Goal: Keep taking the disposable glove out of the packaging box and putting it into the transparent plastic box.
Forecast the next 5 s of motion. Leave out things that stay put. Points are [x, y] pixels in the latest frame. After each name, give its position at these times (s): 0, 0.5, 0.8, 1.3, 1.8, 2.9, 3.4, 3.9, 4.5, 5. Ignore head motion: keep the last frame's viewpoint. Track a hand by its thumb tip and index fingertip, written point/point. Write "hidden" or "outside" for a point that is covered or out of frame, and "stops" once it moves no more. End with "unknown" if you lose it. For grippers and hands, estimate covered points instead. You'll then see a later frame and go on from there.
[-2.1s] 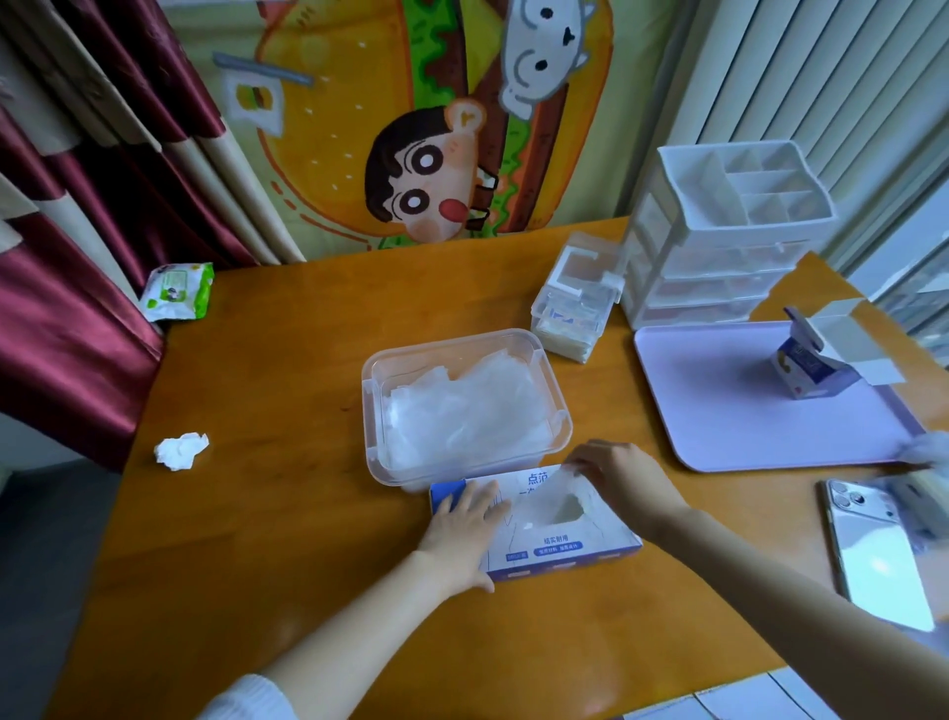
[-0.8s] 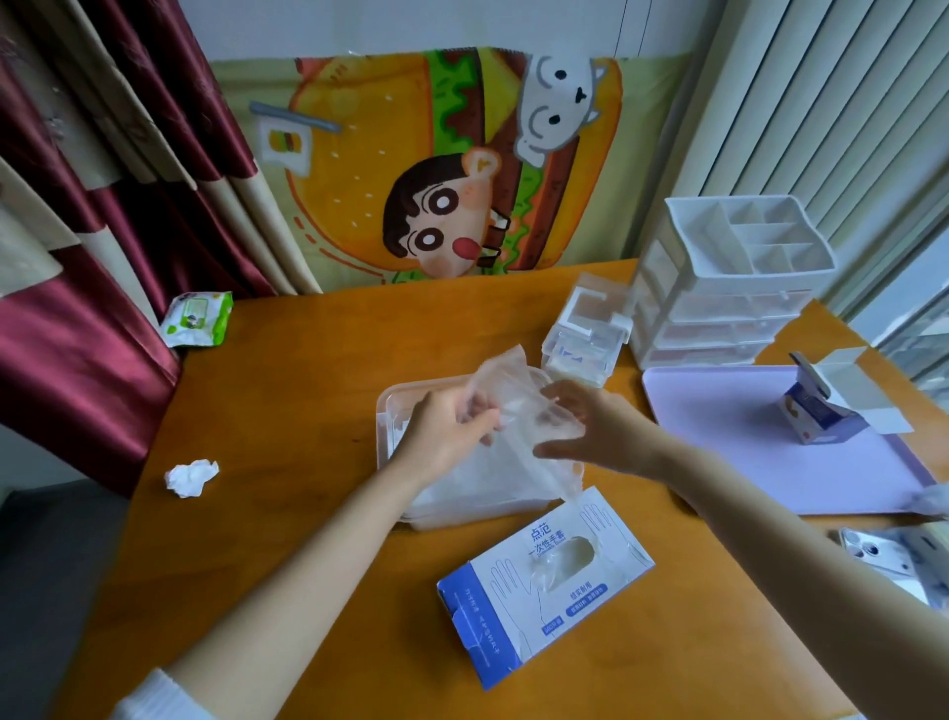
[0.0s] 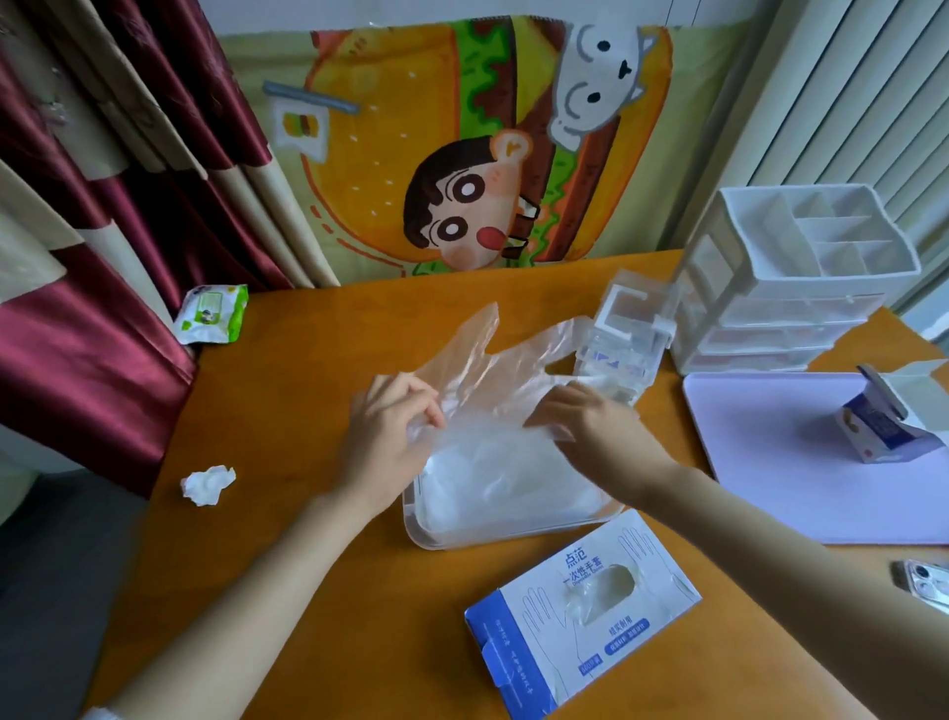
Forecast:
clear disposable glove: [492, 379] [497, 440] [497, 445] [501, 466] [506, 460] [506, 460] hidden hidden hidden hidden
clear disposable glove: hidden hidden hidden hidden hidden [581, 601] [580, 591] [615, 570] [653, 512] [609, 580]
left hand: [434, 427]/[437, 428] [417, 446]/[471, 440] [477, 453]/[490, 431] [441, 500]/[474, 459] [472, 453]/[485, 419] [562, 667]/[563, 574] [557, 664]/[557, 568] [557, 663]/[560, 568] [560, 662]/[561, 581] [606, 524]/[603, 521]
right hand: [562, 433]/[521, 425] [514, 503]/[503, 474] [503, 470]/[488, 449] [534, 490]/[516, 437] [536, 444]/[519, 436] [606, 607]/[609, 614] [606, 584]/[598, 596] [622, 569]/[620, 553] [690, 453]/[686, 478] [609, 488]/[615, 508]

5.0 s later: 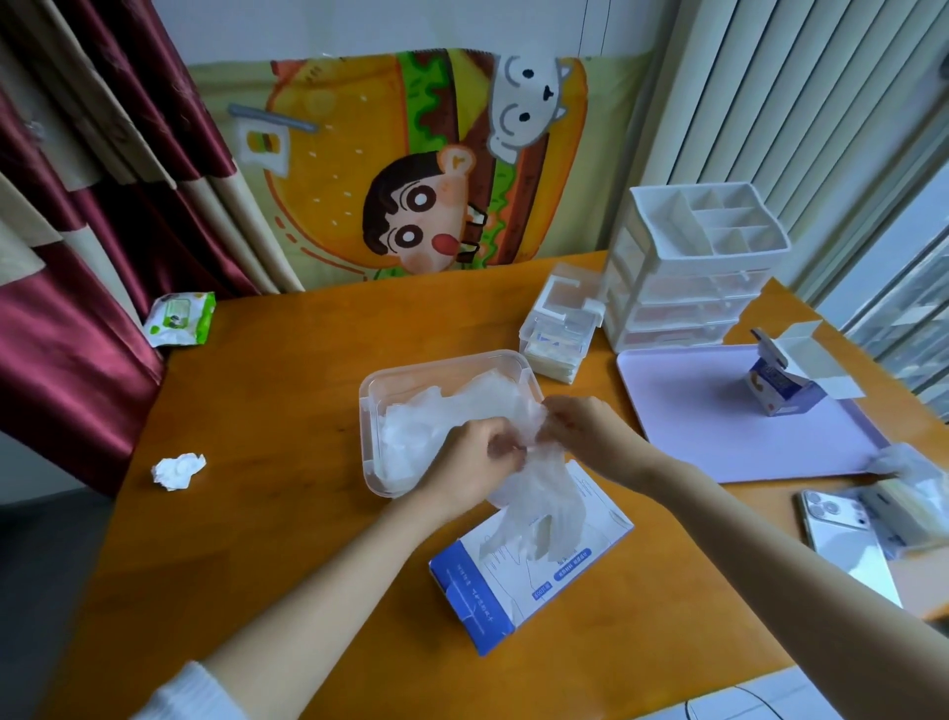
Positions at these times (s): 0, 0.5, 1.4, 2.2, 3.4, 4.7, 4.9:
blue and white glove packaging box: [531, 557] [531, 557] [531, 557] [531, 557] [531, 557] [526, 533] [526, 531]
clear disposable glove: [537, 497] [501, 450] [491, 359] [454, 396] [456, 434] [460, 429] hidden
left hand: [532, 452]/[529, 448] [471, 437]/[469, 442] [433, 328]/[447, 321] [369, 391]/[398, 398] [404, 465]/[434, 422] [502, 590]/[508, 518] [499, 585]/[508, 514]
right hand: [534, 422]/[541, 440] [539, 416]/[548, 432] [512, 314]/[510, 303] [467, 439]/[446, 436] [479, 447]/[460, 414] [532, 534]/[533, 541] [542, 510]/[535, 514]

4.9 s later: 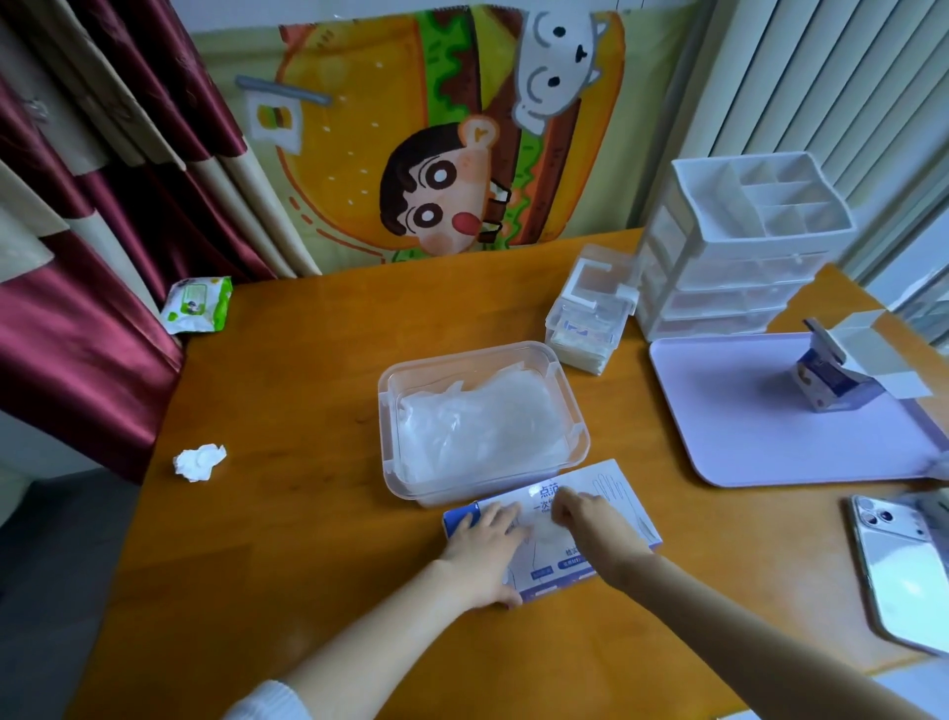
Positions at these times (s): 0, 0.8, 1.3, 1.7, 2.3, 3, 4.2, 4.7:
clear disposable glove: [546, 520] [605, 458] [576, 467] [544, 435] [500, 407] [478, 327] [479, 428] [480, 426]
left hand: [524, 592]/[533, 516] [523, 596]/[536, 516] [576, 463]/[566, 388] [530, 411]/[531, 408] [497, 367]/[462, 295] [429, 375]/[427, 374] [425, 459]/[456, 419] [433, 449]/[452, 409]
right hand: [569, 513]/[562, 518] [636, 409]/[630, 415] [557, 414]/[563, 430] [550, 428]/[555, 425] [532, 394]/[532, 401] [527, 379]/[504, 374] [504, 451]/[481, 404] [497, 415]/[483, 396]

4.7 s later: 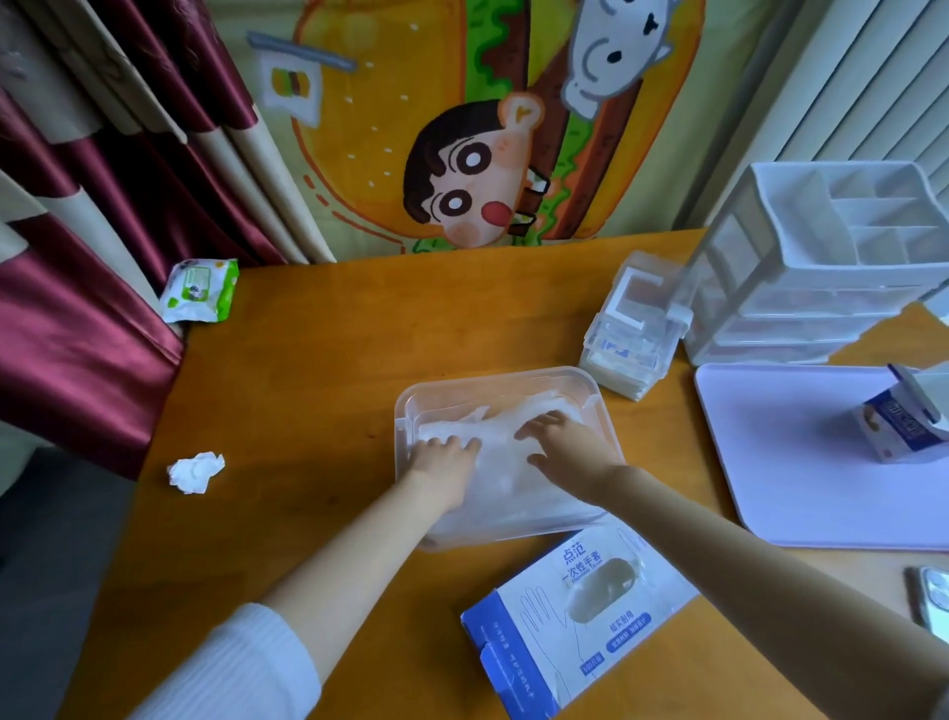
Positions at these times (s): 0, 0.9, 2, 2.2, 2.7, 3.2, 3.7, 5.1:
blue and white glove packaging box: [578, 613] [579, 604] [583, 626] [578, 633] stops
clear disposable glove: hidden hidden [642, 480] [615, 517] [605, 541] [580, 520] [528, 488] [492, 448]
left hand: [452, 481]/[475, 433] [555, 661]/[561, 564] [570, 634]/[570, 575] [584, 523]/[575, 484] [586, 469]/[589, 503] [546, 486]/[545, 483] [535, 423]/[522, 423] [445, 449]/[470, 423]
right hand: [527, 449]/[512, 424] [591, 604]/[566, 592] [705, 447]/[698, 449] [668, 463]/[649, 465] [634, 483]/[609, 459] [612, 453]/[597, 480] [560, 492]/[562, 416] [505, 440]/[491, 433]

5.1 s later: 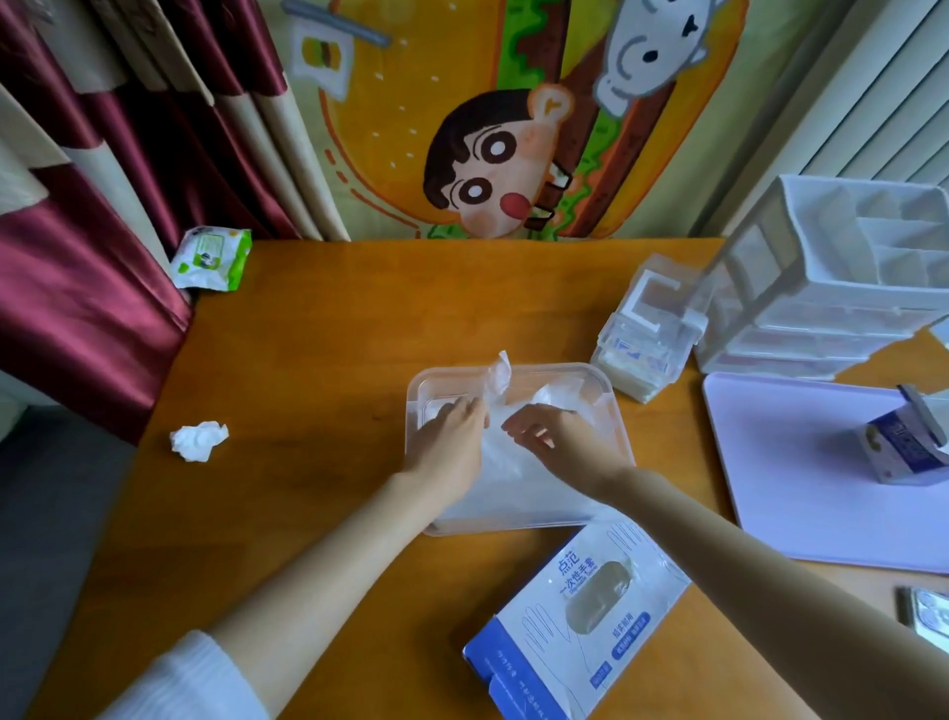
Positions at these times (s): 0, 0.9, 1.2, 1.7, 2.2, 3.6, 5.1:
blue and white glove packaging box: [578, 619] [578, 619] [578, 619] [582, 607] [570, 601] [569, 600] [586, 601]
clear disposable glove: hidden hidden hidden hidden [568, 598] [592, 582] [692, 531]
left hand: [455, 435]/[482, 411] [464, 456]/[481, 433] [549, 475]/[564, 462] [561, 618]/[560, 566] [568, 671]/[557, 557] [558, 670]/[566, 555] [593, 669]/[566, 599]
right hand: [516, 430]/[502, 423] [532, 450]/[520, 402] [582, 523]/[582, 515] [600, 603]/[572, 598] [580, 593]/[594, 605] [612, 575]/[609, 579] [732, 507]/[706, 503]

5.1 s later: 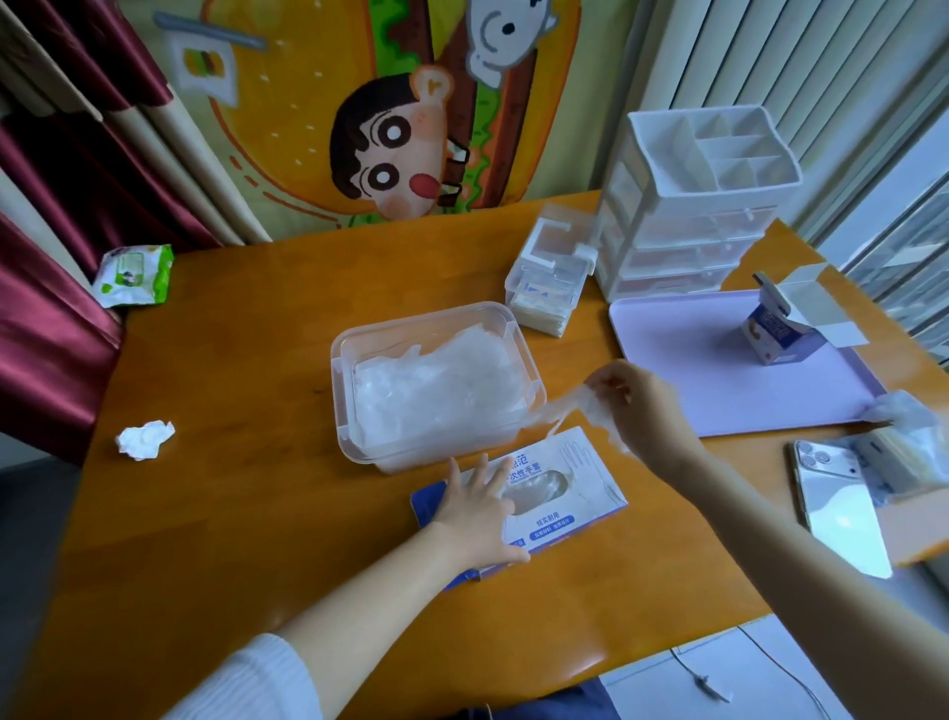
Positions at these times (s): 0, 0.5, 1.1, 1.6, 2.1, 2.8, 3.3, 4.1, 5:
clear disposable glove: [581, 410] [553, 429] [509, 379] [477, 376] [456, 301] [422, 359] [437, 379] [438, 385] [440, 389]
left hand: [529, 553]/[505, 507] [561, 443]/[547, 388] [483, 361]/[488, 373] [467, 351]/[451, 283] [403, 276]/[395, 276] [368, 375]/[400, 369] [404, 423]/[415, 385] [390, 424]/[404, 397] [493, 517]/[495, 460]
right hand: [608, 383]/[588, 384] [541, 396]/[531, 403] [505, 375]/[510, 360] [478, 343]/[473, 359] [485, 260]/[486, 268] [471, 390]/[427, 390] [438, 409]/[423, 378] [468, 392]/[455, 372] [521, 468]/[521, 470]

